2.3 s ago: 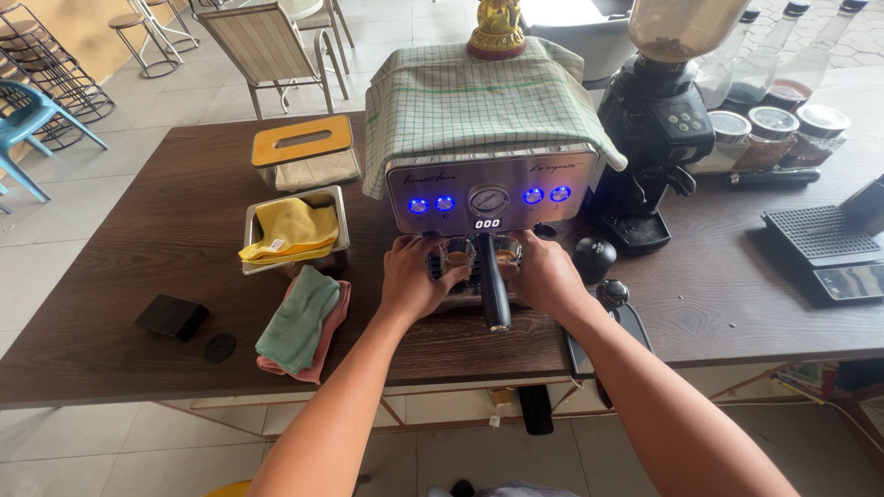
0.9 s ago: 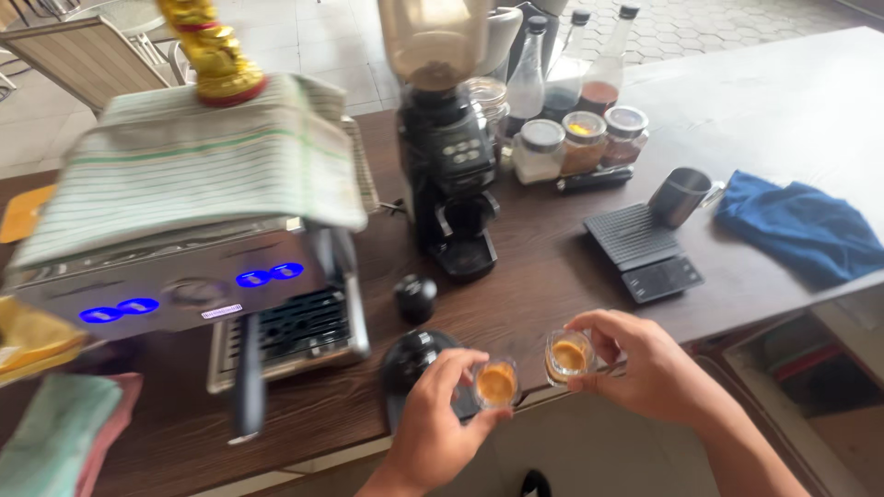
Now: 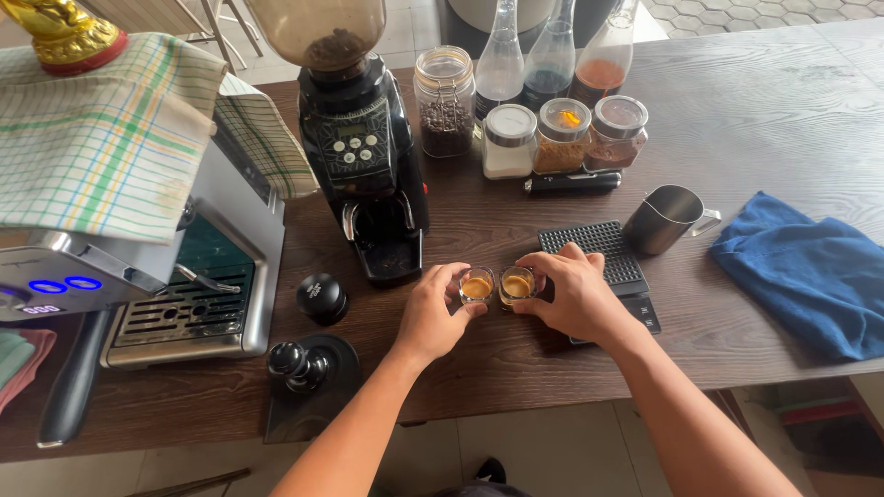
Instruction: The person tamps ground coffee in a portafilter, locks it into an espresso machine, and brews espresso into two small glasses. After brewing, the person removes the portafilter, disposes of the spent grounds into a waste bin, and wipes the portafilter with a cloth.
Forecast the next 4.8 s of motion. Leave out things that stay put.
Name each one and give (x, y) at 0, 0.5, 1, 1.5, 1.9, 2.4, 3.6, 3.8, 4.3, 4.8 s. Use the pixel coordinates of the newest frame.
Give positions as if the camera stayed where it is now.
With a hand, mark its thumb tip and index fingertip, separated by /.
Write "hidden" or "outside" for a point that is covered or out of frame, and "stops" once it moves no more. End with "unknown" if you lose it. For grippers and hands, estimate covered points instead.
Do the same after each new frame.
small espresso glass: (475, 287) (487, 303) (487, 303) (487, 303) hidden hidden hidden hidden hidden hidden
clear plastic bag: hidden hidden hidden hidden hidden outside outside (10, 288) outside outside
left hand: (486, 309)/(469, 267) (454, 399)/(421, 376) outside outside outside outside outside outside outside outside
right hand: (514, 311)/(519, 266) (519, 323)/(537, 319) (223, 472)/(242, 476) (124, 386)/(136, 374) (168, 363)/(179, 354) (203, 348)/(201, 343) outside outside outside outside

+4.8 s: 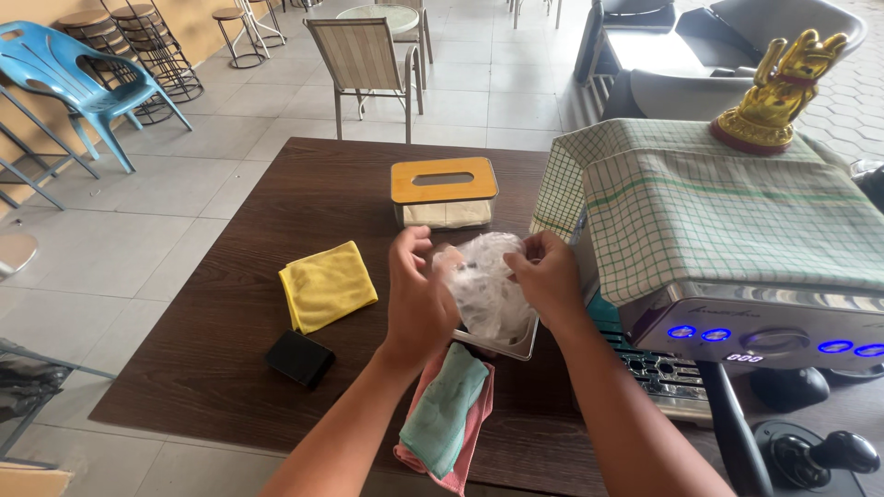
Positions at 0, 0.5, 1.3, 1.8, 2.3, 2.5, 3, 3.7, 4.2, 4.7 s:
square metal waste bin: (490, 318) (490, 318) (482, 296) (485, 296) (483, 304) (484, 303) (485, 295) (483, 298) (479, 298) (490, 299)
clear plastic bag: (485, 283) (480, 287) (482, 286) (493, 289) (486, 304) (485, 304) (484, 295) (482, 298) (477, 297) (488, 299)
left hand: (452, 274)/(455, 257) (449, 283)/(432, 274) (443, 267)/(439, 235) (466, 327)/(495, 268) (427, 351)/(480, 250) (429, 340)/(467, 238) (438, 318)/(426, 243) (416, 330)/(416, 317) (397, 347)/(399, 343) (469, 283)/(451, 283)
right hand: (506, 255)/(517, 252) (518, 246)/(510, 242) (531, 273)/(524, 260) (532, 298)/(546, 259) (534, 322)/(543, 275) (530, 325)/(546, 270) (532, 320)/(549, 276) (544, 306)/(547, 292) (540, 296)/(538, 272) (542, 299)/(545, 290)

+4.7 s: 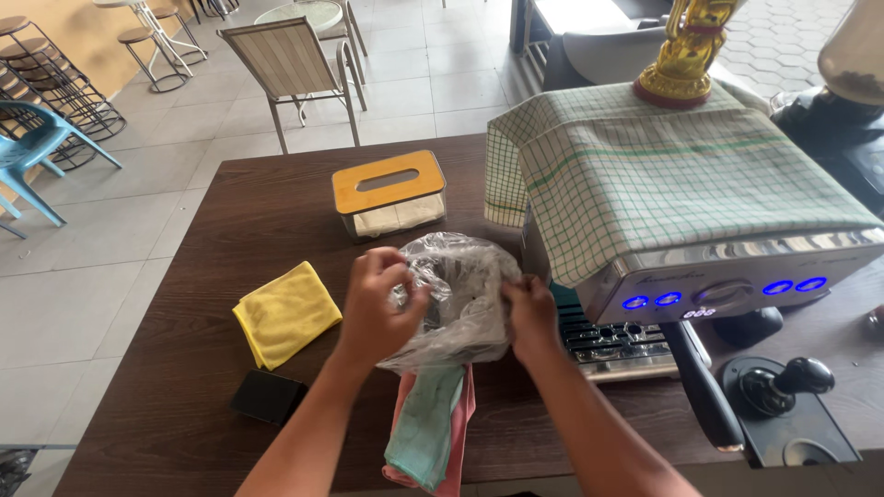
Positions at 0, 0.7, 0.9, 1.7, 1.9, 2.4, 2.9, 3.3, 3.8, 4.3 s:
square metal waste bin: (453, 301) (443, 280) (439, 290) (453, 309) (451, 310) (452, 305) (449, 307) (450, 309) (454, 298) (450, 299)
clear plastic bag: (453, 300) (442, 276) (439, 283) (453, 300) (452, 306) (448, 304) (443, 308) (445, 311) (453, 298) (452, 301)
left hand: (427, 291)/(410, 293) (478, 336)/(469, 320) (479, 349)/(474, 344) (468, 346)/(459, 334) (461, 315)/(469, 301) (465, 322)/(472, 315) (465, 323)/(475, 306) (462, 315)/(467, 309) (445, 353)/(408, 265) (417, 348)/(407, 246)
right hand: (508, 287)/(510, 277) (490, 252)/(490, 244) (499, 269)/(491, 275) (512, 320)/(516, 295) (485, 290)/(480, 280) (488, 318)/(509, 266) (515, 290)/(505, 259) (515, 293)/(524, 263) (448, 359)/(518, 281) (659, 446)/(637, 439)

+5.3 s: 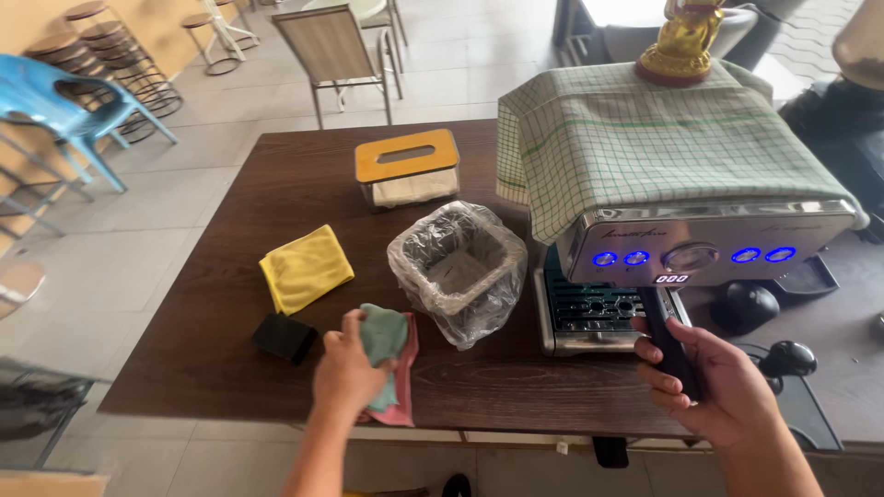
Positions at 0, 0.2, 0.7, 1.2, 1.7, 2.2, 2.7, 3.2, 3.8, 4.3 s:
square metal waste bin: (457, 264) (457, 264) (459, 262) (467, 293) (460, 294) stops
clear plastic bag: (457, 271) (457, 271) (461, 272) (468, 304) (458, 302) stops
mint green cloth: (383, 345) (370, 342) (356, 359) stops
pink cloth: (401, 376) (393, 377) (396, 395) stops
black-handled portafilter: (664, 337) (674, 337) (678, 341) (667, 342) (674, 342) (689, 343) (671, 344) (600, 320) (578, 312) (632, 333)
left hand: (394, 362)/(361, 312) (387, 358)/(344, 312) (448, 287)/(412, 275) (434, 301)/(428, 275) (593, 391)/(566, 334) (574, 364)/(550, 320) (574, 366)/(556, 332) (579, 366)/(564, 324) (575, 363)/(555, 328) (571, 376)/(549, 328)
right hand: (681, 323)/(641, 328) (680, 320)/(647, 332) (667, 318)/(656, 335) (656, 322)/(645, 339) (666, 322)/(654, 341) (679, 323)/(668, 343) (663, 326)/(652, 344) (599, 299)/(589, 316) (577, 294)/(569, 306) (613, 338)/(609, 356)

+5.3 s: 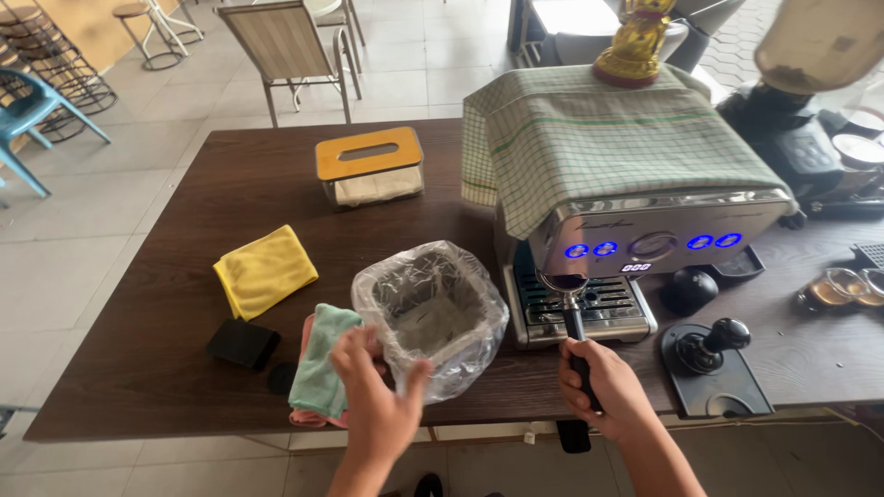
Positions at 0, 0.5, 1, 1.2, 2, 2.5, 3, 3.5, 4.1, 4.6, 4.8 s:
square metal waste bin: (428, 312) (427, 315) (422, 317) (413, 315) (404, 299) (407, 309) (422, 310) (414, 308) stops
clear plastic bag: (431, 319) (431, 324) (425, 324) (416, 322) (403, 305) (407, 314) (423, 317) (414, 317) stops
mint green cloth: (326, 359) (326, 359) (326, 359) (326, 359) (326, 359) (326, 359) (326, 359) (331, 339) (300, 323) (306, 278) (306, 278)
pink cloth: (307, 380) (307, 380) (307, 380) (307, 380) (307, 380) (307, 380) (307, 380) (307, 380) (307, 380) (307, 380) (327, 369)
black-handled portafilter: (572, 318) (514, 313) (455, 315) (451, 318) (471, 291) (470, 300) (482, 326) (475, 325) (479, 318) stops
left hand: (426, 360)/(374, 327) (384, 312)/(377, 311) (378, 313)/(381, 307) (369, 309)/(374, 304) (356, 295)/(358, 297) (356, 299)/(359, 299) (369, 293)/(380, 294) (351, 354)/(314, 335) (295, 315)/(288, 313) (324, 346)/(290, 337) (319, 356)/(286, 343)
right hand: (574, 342)/(566, 357) (528, 333)/(521, 357) (478, 351)/(494, 339) (474, 352)/(487, 334) (476, 336)/(488, 310) (484, 343)/(490, 329) (505, 346)/(483, 360) (490, 346)/(477, 357) (491, 340)/(477, 349) stops

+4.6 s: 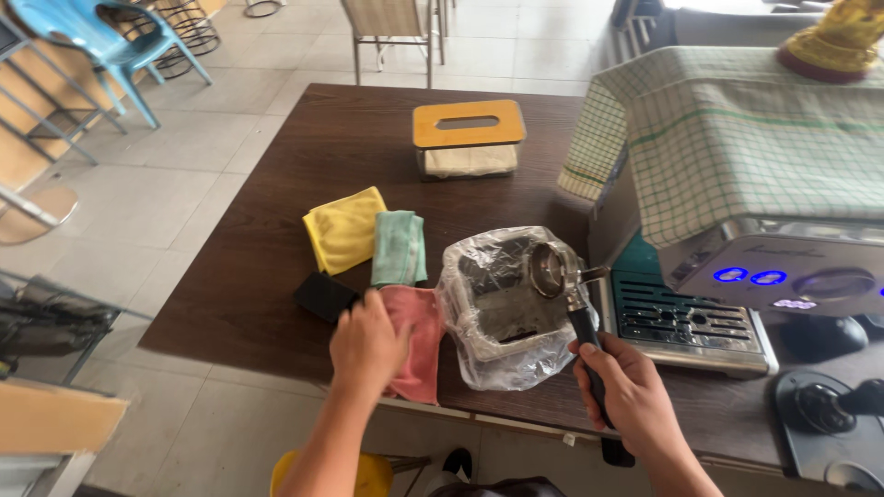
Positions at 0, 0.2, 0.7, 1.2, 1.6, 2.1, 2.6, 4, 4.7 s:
pink cloth: (412, 342) (405, 340) (360, 337) (375, 327) (347, 321) (421, 337) (387, 329) (500, 332) (526, 324)
left hand: (406, 315)/(374, 300) (398, 325)/(368, 305) (326, 301)/(381, 289) (354, 316)/(368, 305) (316, 306)/(340, 291) (418, 335)/(403, 318) (395, 330)/(388, 332) (524, 336)/(524, 309) (525, 330)/(540, 301)
right hand: (589, 346)/(569, 351) (587, 346)/(569, 352) (589, 346)/(570, 352) (588, 348)/(568, 353) (592, 347)/(573, 353) (593, 348)/(575, 354) (591, 350)/(573, 355) (593, 337)/(592, 368) (595, 335)/(575, 351)

